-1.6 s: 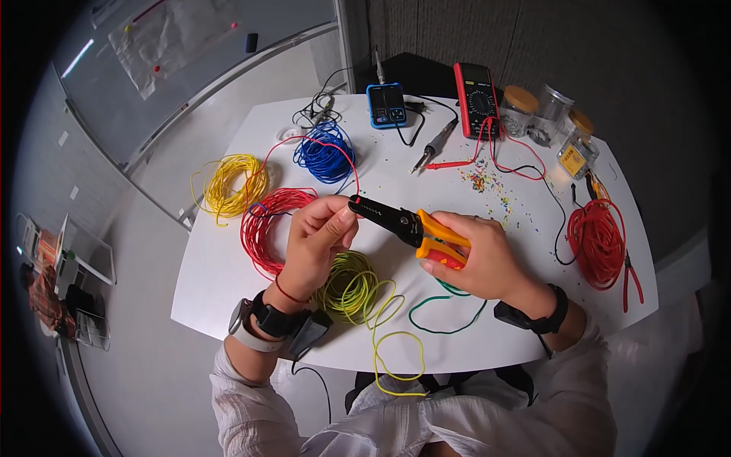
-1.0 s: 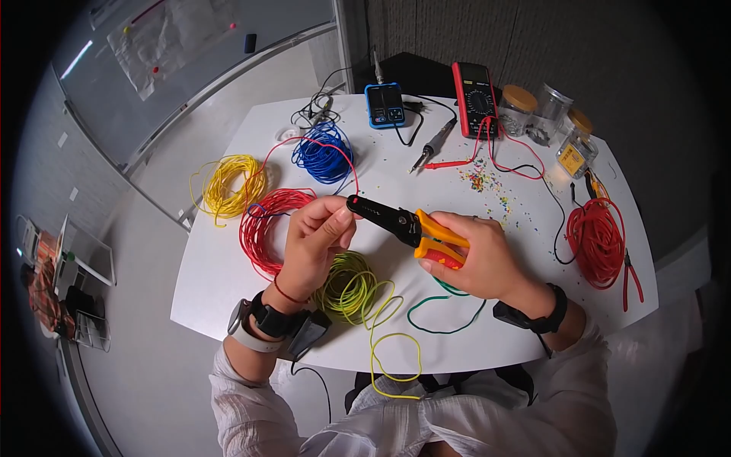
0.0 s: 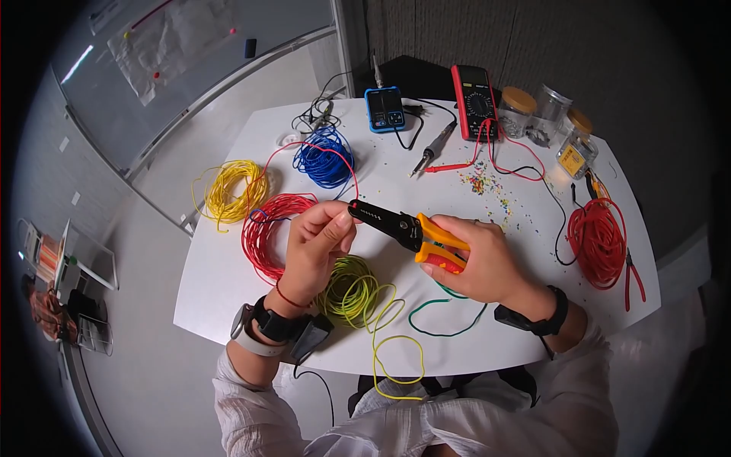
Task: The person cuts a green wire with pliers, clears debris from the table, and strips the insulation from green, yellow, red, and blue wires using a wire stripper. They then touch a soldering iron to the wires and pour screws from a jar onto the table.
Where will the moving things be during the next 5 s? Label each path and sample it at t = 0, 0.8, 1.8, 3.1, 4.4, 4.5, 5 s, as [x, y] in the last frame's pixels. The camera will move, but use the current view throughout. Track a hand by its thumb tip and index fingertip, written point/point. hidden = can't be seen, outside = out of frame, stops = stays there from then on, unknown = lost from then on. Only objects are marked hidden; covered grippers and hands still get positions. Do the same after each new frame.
wire stripper with yellow and red handles: [418, 235] [419, 228] [416, 228] [416, 223] [429, 227] [441, 221] [445, 279]
coil of thin red wire: [274, 231] [279, 229] [272, 232] [263, 244] [264, 244] [267, 245] [275, 241]
left hand: [343, 215]/[358, 219] [342, 212]/[355, 218] [338, 210]/[352, 219] [340, 214]/[356, 209] [344, 219]/[359, 224] [352, 224]/[365, 228] [377, 240]/[379, 245]
right hand: [428, 267]/[434, 220] [439, 264]/[436, 230] [445, 266]/[436, 241] [426, 248]/[434, 214] [443, 252]/[448, 224] [458, 232]/[466, 208] [465, 329]/[451, 309]

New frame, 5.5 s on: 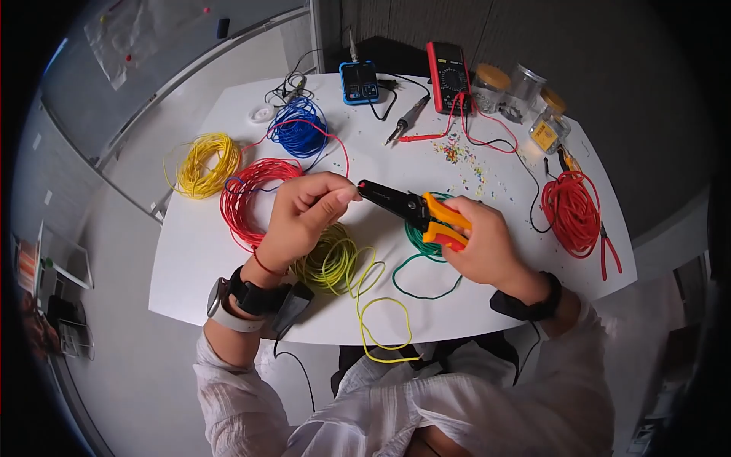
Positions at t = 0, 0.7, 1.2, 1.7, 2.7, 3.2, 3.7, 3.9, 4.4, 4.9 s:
wire stripper with yellow and red handles: [424, 214] [394, 213] [399, 201] [392, 201] [399, 191] [408, 191] [409, 198] [409, 201] [399, 214] [394, 214]
coil of thin red wire: [257, 199] [252, 198] [253, 195] [283, 180] [282, 185] [263, 194] [267, 192] [268, 190] [262, 189] [256, 192]
left hand: [349, 194]/[358, 201] [323, 170]/[336, 178] [325, 173]/[333, 180] [327, 174]/[334, 177] [329, 183]/[334, 182] [339, 180]/[349, 178] [337, 186]/[348, 182] [337, 187]/[349, 185] [328, 179]/[344, 185] [322, 176]/[336, 183]
right hand: [447, 238]/[444, 207] [411, 253]/[399, 249] [417, 236]/[411, 215] [417, 230]/[423, 207] [428, 214]/[438, 190] [428, 211]/[437, 182] [427, 219]/[432, 188] [426, 223]/[430, 190] [421, 253]/[413, 243] [425, 260]/[404, 252]

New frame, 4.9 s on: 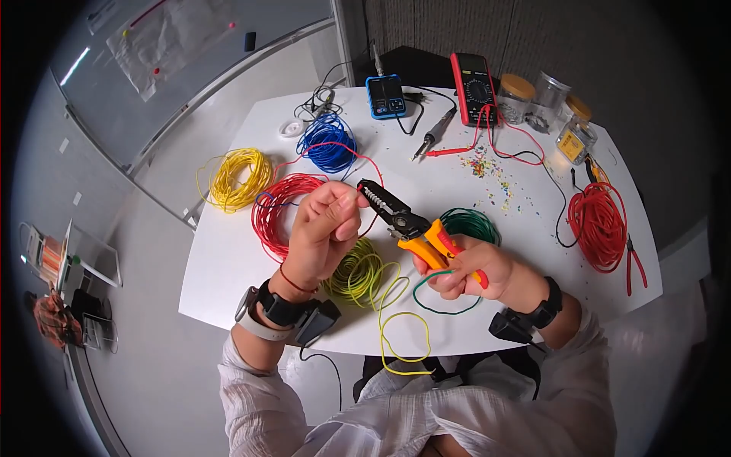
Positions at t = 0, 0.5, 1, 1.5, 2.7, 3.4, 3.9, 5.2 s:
wire stripper with yellow and red handles: [416, 232] [423, 220] [444, 205] [438, 222] [439, 226] [488, 168] [438, 217] [436, 224]
left hand: [346, 197]/[360, 203] [355, 201]/[370, 205] [366, 209]/[380, 209] [366, 210]/[381, 210] [367, 211]/[378, 212] [342, 198]/[356, 204] [366, 204]/[378, 212] [367, 206]/[379, 213]
right hand: [445, 278]/[424, 269] [436, 256]/[439, 232] [451, 239]/[455, 212] [444, 255]/[446, 235] [445, 261]/[449, 242] [494, 187]/[503, 169] [449, 251]/[453, 229] [442, 258]/[443, 242]

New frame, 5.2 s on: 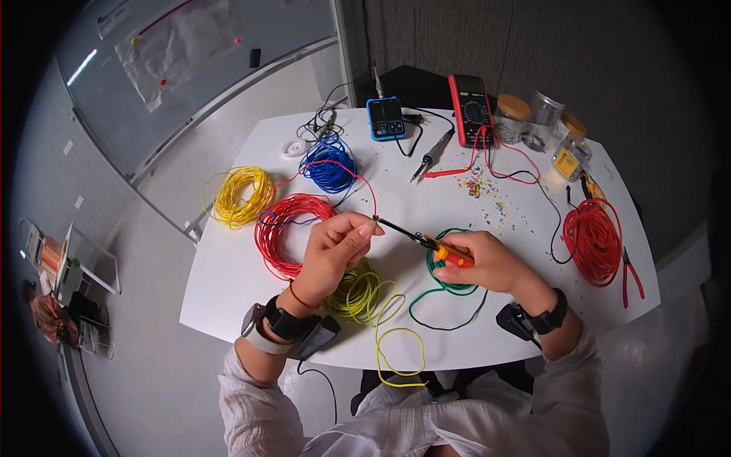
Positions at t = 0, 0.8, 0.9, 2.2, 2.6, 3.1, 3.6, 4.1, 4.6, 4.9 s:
wire stripper with yellow and red handles: [432, 243] [432, 239] [436, 233] [423, 212] [405, 224] [400, 233] [403, 239] stops
left hand: [366, 227]/[378, 233] [364, 225]/[377, 232] [365, 225]/[377, 232] [357, 217]/[370, 217] [356, 224]/[368, 221] [355, 234]/[363, 227] [364, 250]/[369, 242] stops
right hand: [437, 276]/[439, 261] [443, 261]/[451, 234] [449, 256]/[456, 227] [449, 225]/[447, 197] [428, 244]/[430, 204] [410, 260]/[420, 215] [416, 266]/[424, 213] [417, 267]/[424, 214] [417, 269]/[425, 219] [418, 269]/[425, 223]

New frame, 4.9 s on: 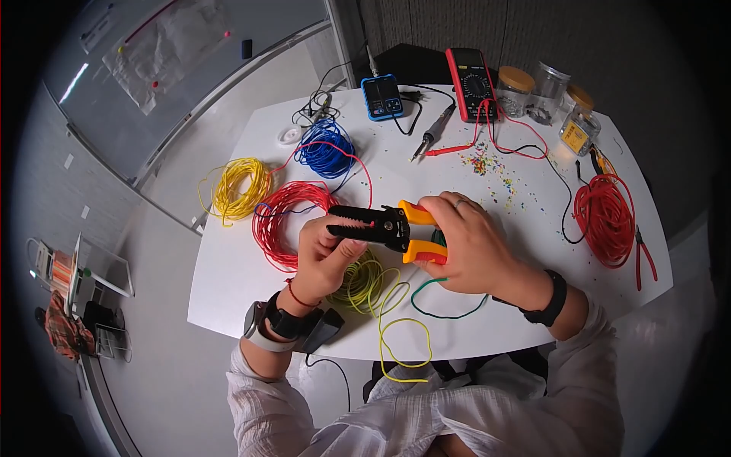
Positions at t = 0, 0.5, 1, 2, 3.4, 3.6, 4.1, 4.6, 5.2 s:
wire stripper with yellow and red handles: [404, 230] [403, 226] [402, 216] [405, 216] [661, 215] [646, 190] [629, 185] stops
coil of thin red wire: [287, 222] [285, 221] [286, 220] [286, 221] [310, 225] [309, 218] [334, 202] [334, 200] [338, 198]
left hand: [359, 240]/[367, 230] [364, 230]/[374, 227] [361, 215]/[375, 223] [362, 223]/[374, 225] [358, 201]/[371, 196] [358, 203]/[371, 203] [361, 208]/[357, 221] [363, 209]/[360, 223] [363, 208]/[362, 224]
right hand: [419, 256]/[424, 206] [414, 262]/[422, 217] [412, 254]/[409, 228] [419, 248]/[423, 191] [657, 234]/[664, 223] [645, 207]/[649, 202] [625, 193]/[631, 190] [604, 178]/[609, 176] [613, 169]/[619, 166]

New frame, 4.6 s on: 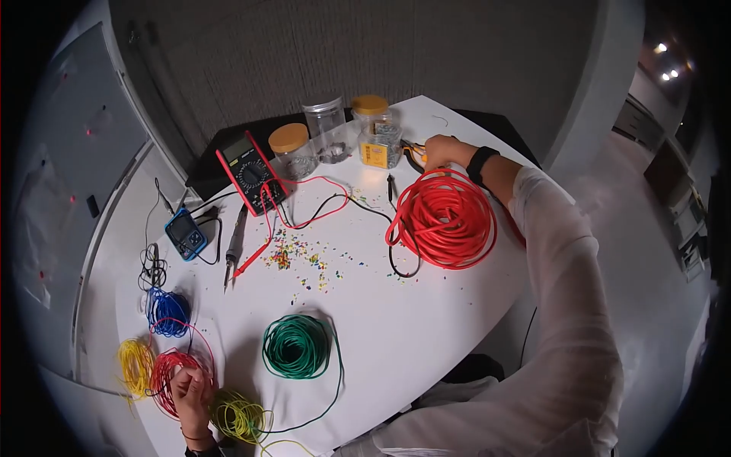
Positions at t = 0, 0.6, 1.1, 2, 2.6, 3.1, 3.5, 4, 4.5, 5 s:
coil of thin red wire: [174, 377] [176, 374] [171, 377] [162, 399] [158, 413] [154, 415] stops
needle-nose pliers with orange and black handles: [415, 152] [421, 152] [415, 150] [379, 269] [243, 350] [223, 356] [222, 363] [219, 376] [218, 382] [212, 342]
left hand: [196, 373]/[203, 381] [196, 372]/[205, 381] [197, 373]/[206, 381] [190, 379]/[200, 370] [187, 385]/[196, 385] [180, 389]/[187, 384] [189, 394]/[195, 387] [200, 404]/[199, 395] [201, 406]/[202, 398] [188, 405]/[198, 398]
right hand: [430, 170]/[437, 162] [439, 150]/[447, 141] [424, 165]/[428, 159] [421, 331]/[376, 321] [278, 398]/[229, 375] [249, 374]/[206, 353] [248, 377]/[202, 356] [245, 380]/[194, 362] [246, 385]/[193, 367] [223, 383]/[196, 351]

